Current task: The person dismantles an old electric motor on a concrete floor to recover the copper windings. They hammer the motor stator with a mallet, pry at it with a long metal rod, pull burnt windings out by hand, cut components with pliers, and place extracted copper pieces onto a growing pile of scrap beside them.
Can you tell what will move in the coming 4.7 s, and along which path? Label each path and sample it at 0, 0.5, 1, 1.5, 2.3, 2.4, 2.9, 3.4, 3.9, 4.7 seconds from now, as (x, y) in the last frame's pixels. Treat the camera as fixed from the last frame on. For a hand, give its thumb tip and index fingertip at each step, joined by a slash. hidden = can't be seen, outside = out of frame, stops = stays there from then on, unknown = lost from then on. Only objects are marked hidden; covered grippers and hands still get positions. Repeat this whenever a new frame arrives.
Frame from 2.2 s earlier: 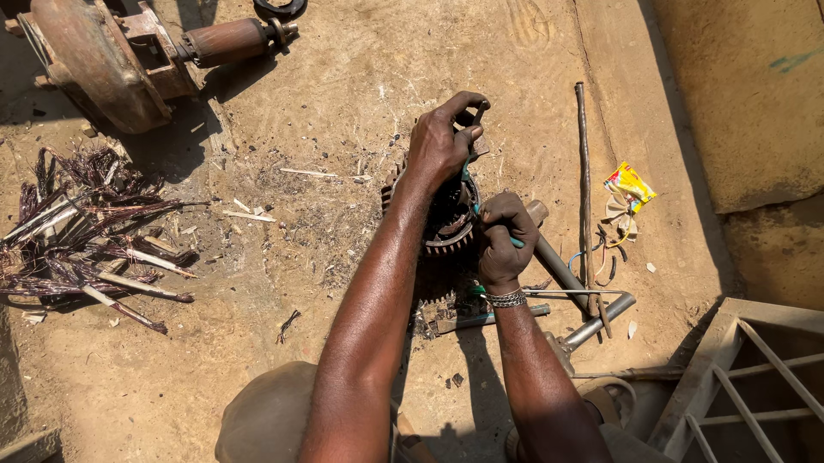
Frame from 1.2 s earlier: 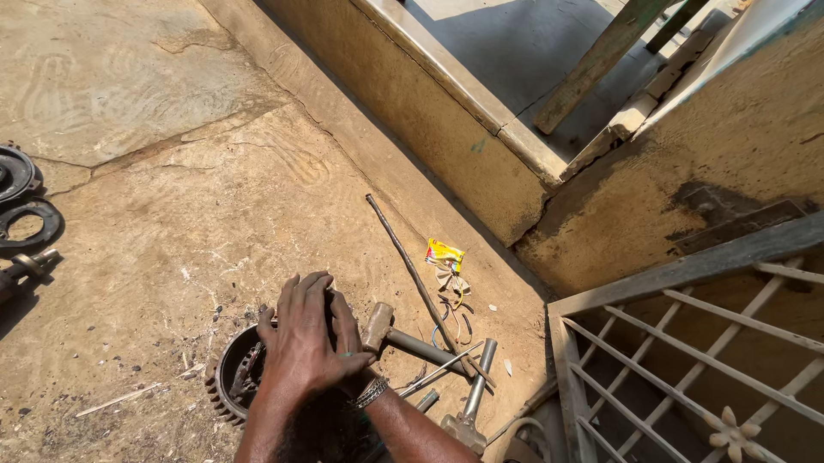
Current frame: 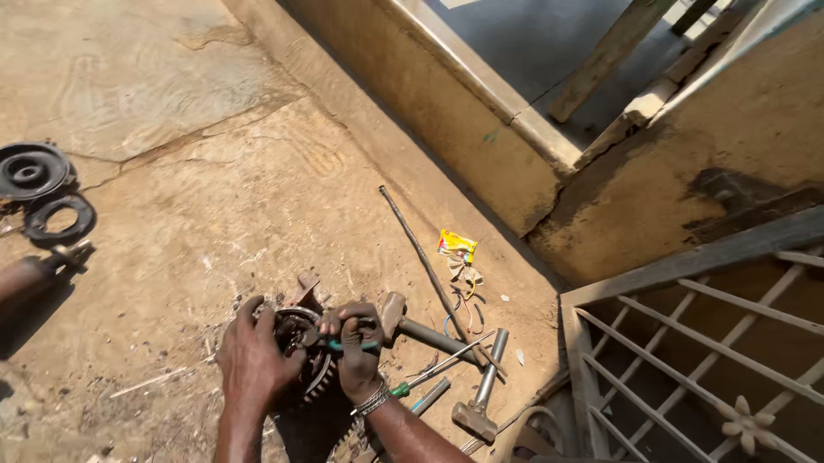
finned motor stator housing: (296, 358) (305, 343) (301, 348) (297, 346) (289, 368) (286, 370) (290, 375) (288, 369) (283, 365) (278, 363)
teal-handled cutting pliers: (335, 342) (343, 331) (390, 309) (319, 308) (288, 313) (280, 314) (243, 315) (337, 330) (319, 344) (313, 343)
left hand: (299, 357)/(273, 318) (306, 355)/(286, 325) (296, 353)/(280, 314) (280, 351)/(264, 301) (283, 374)/(239, 346) (294, 380)/(236, 340) (284, 373)/(241, 356) (297, 374)/(262, 360) (266, 389)/(255, 369) (281, 436)/(265, 427)
right hand: (347, 324)/(342, 320) (343, 309)/(352, 301) (369, 276)/(375, 265) (332, 316)/(327, 291) (295, 312)/(280, 291) (295, 317)/(265, 291) (230, 316)/(211, 303) (315, 330)/(326, 307) (317, 348)/(326, 314) (306, 338)/(320, 313)

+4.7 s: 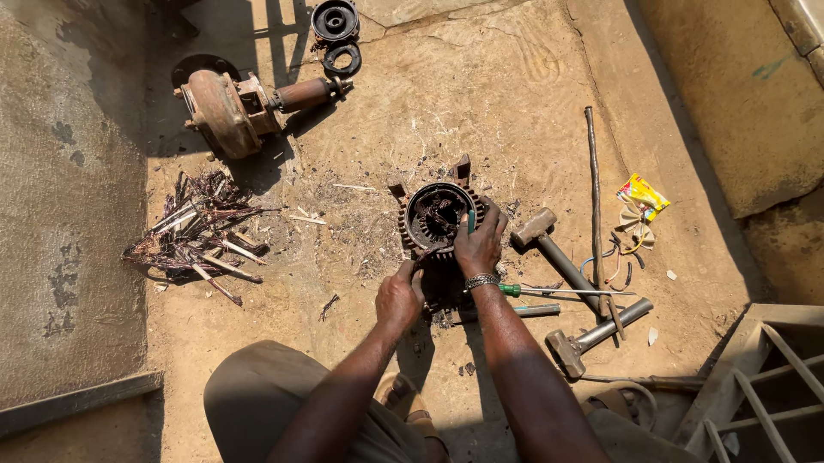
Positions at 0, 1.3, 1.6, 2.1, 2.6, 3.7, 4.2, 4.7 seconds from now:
teal-handled cutting pliers: (470, 221) (488, 209) (478, 196) (469, 177) (491, 176) (493, 212) (493, 216) (495, 230)
left hand: (420, 272)/(412, 261) (452, 217)/(419, 212) (447, 215)/(414, 213) (445, 210)/(421, 219) (481, 178)/(479, 146) (506, 167)/(506, 146) (496, 166)/(500, 141) (502, 176)/(532, 156)
right hand: (467, 215)/(486, 201) (474, 196)/(478, 190) (468, 188)/(475, 185) (470, 181)/(484, 164) (501, 183)/(491, 161) (501, 220)/(501, 225) (508, 225)/(504, 229) (488, 224)/(493, 231)

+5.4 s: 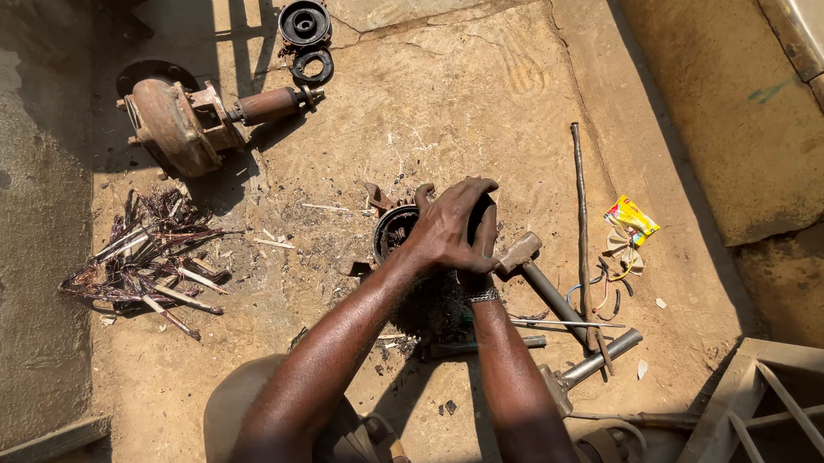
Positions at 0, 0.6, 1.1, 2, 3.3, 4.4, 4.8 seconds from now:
finned motor stator housing: (400, 237) (400, 237) (419, 248) (430, 247) (426, 245) (428, 244) (412, 249)
teal-handled cutting pliers: hidden hidden (448, 233) (539, 259) (504, 268) (483, 247) (467, 252)
burnt copper winding piece: hidden hidden (417, 247) (285, 281) hidden hidden hidden
left hand: (491, 271)/(492, 179) (484, 245)/(481, 199) (418, 257)/(404, 242) (270, 289)/(268, 288) (435, 249)/(432, 237) (442, 237)/(418, 248) (419, 230)/(397, 228)
right hand: (453, 235)/(477, 192) (455, 216)/(456, 201) (463, 214)/(480, 190) (614, 251)/(592, 257) (519, 255)/(526, 267) (498, 248)/(509, 222) (480, 264)/(485, 244)

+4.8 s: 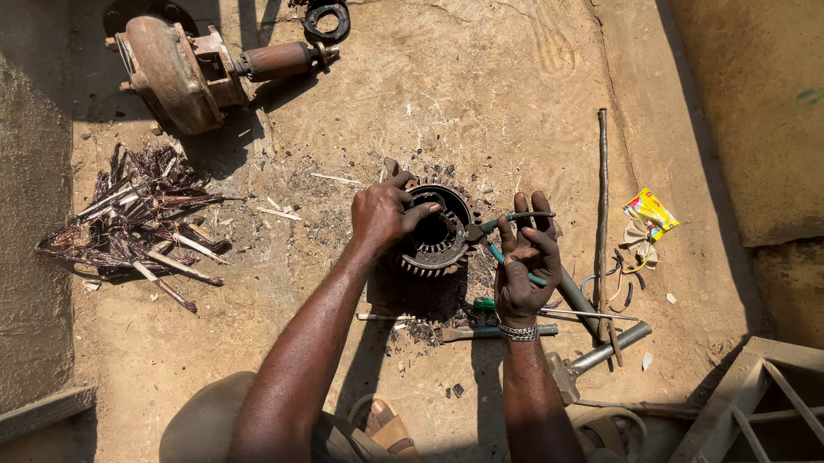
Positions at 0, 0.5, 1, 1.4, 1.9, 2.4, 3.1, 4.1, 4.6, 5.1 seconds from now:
teal-handled cutting pliers: (498, 237) (491, 228) (498, 209) (502, 217) (504, 210) (511, 214) (498, 227) (497, 237) stops
left hand: (437, 210)/(411, 205) (455, 208)/(431, 201) (473, 199)/(457, 176) (514, 187)/(520, 152) (511, 179)/(524, 155) (530, 196)/(552, 175) (555, 228)/(579, 223) (488, 277)/(475, 281) (490, 272)/(507, 282) (490, 272)/(503, 292)
right hand: (509, 250)/(520, 230) (510, 247)/(509, 226) (524, 261)/(516, 242) (515, 259)/(512, 246) (508, 268)/(509, 250) (485, 273)/(494, 265) (483, 278)/(496, 282) (534, 239)/(537, 223) (539, 237)/(540, 229) (516, 246)/(525, 254)

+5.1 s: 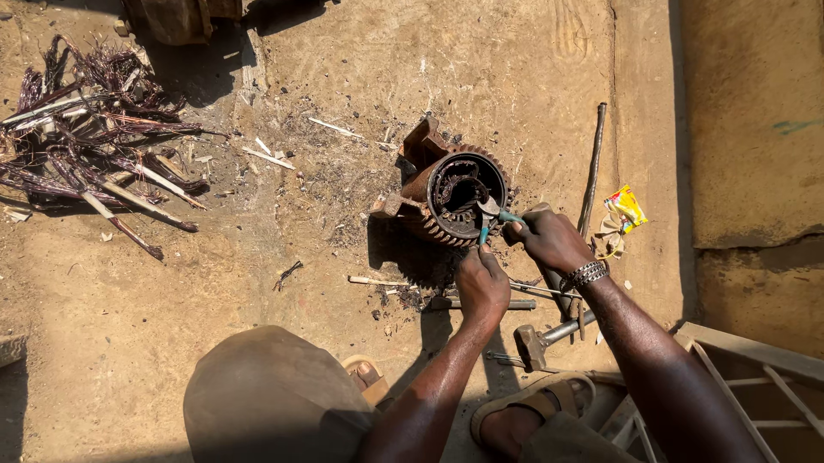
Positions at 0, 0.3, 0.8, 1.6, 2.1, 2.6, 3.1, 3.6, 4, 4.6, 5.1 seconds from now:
finned motor stator housing: (457, 194) (457, 194) (457, 194) (457, 194) (457, 194) (457, 194) (457, 194) (457, 194) (457, 194) (474, 193) (458, 199)
teal-handled cutting pliers: (494, 217) (491, 216) (494, 226) (505, 229) (508, 223) (511, 225) (506, 222) (502, 221) (507, 218) (496, 236) (513, 209)
left hand: (484, 246)/(492, 266) (478, 241)/(486, 261) (471, 247)/(496, 226) (494, 261)/(535, 232) (515, 258)/(543, 223) (543, 238)/(549, 225) (531, 231)/(555, 220) (503, 229)/(547, 214) (527, 225)/(556, 229) (486, 194)/(491, 179) (450, 190)/(448, 174)
right hand: (512, 224)/(515, 232) (505, 221)/(512, 235) (496, 231)/(537, 202) (484, 306)/(546, 224) (502, 282)/(561, 220) (520, 272)/(551, 233) (517, 259)/(546, 233) (510, 257)/(546, 233) (528, 241)/(547, 240) (515, 258)/(514, 255) (524, 232)/(532, 204)

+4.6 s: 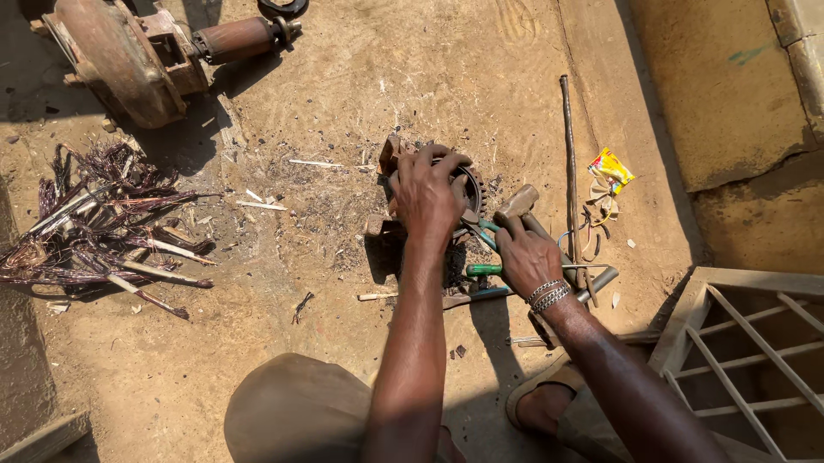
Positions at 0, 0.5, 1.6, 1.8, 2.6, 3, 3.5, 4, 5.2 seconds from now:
finned motor stator housing: (444, 197) (435, 203) (434, 202) (435, 203) (431, 199) (431, 199) (431, 199) (433, 203) (413, 195)
teal-handled cutting pliers: (483, 229) (508, 201) (478, 188) (472, 197) (509, 210) (496, 253) (504, 251) (551, 233) (551, 233)
burnt copper winding piece: hidden hidden (434, 188) (434, 186) (346, 172) (117, 242) hidden hidden hidden
left hand: (464, 192)/(465, 176) (433, 195)/(427, 181) (434, 186)/(427, 189) (434, 184)/(428, 188) (339, 186)/(339, 177) (134, 267)/(127, 246) (379, 207)/(347, 169) (394, 180)/(387, 187) (390, 166)/(373, 147)
right hand: (508, 245)/(507, 241) (513, 218)/(514, 189) (481, 195)/(496, 178) (475, 196)/(480, 173) (487, 215)/(493, 224) (486, 256)/(499, 250) (499, 268)/(511, 244) (458, 165)/(453, 152) (417, 206)/(457, 179)

